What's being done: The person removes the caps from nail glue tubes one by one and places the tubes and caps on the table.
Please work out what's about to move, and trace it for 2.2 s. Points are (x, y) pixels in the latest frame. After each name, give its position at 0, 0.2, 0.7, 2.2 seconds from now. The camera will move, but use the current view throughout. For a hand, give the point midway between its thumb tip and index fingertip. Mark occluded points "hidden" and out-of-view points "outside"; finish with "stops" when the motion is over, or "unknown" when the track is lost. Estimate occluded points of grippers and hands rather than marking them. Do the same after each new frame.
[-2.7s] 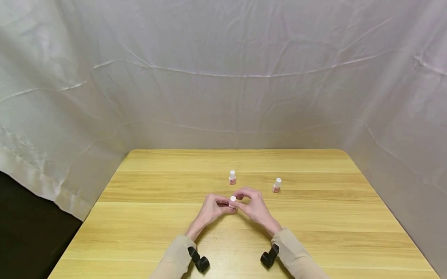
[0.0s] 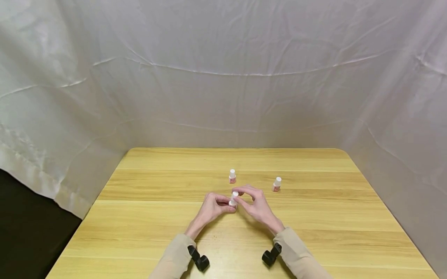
small nail glue bottle with pink label: (232, 204) (232, 204) (232, 204) (223, 201)
white nail glue cap with brush: (235, 195) (235, 195) (237, 193) (244, 189)
left hand: (237, 206) (237, 206) (237, 206) (227, 204)
right hand: (235, 195) (235, 195) (238, 192) (243, 188)

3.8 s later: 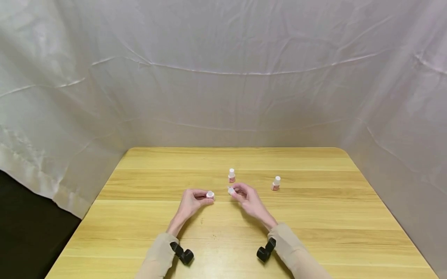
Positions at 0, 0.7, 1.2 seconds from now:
small nail glue bottle with pink label: (210, 195) (204, 192) (199, 189)
white nail glue cap with brush: (231, 191) (221, 188) (213, 186)
left hand: (214, 198) (208, 195) (204, 192)
right hand: (232, 192) (221, 188) (213, 188)

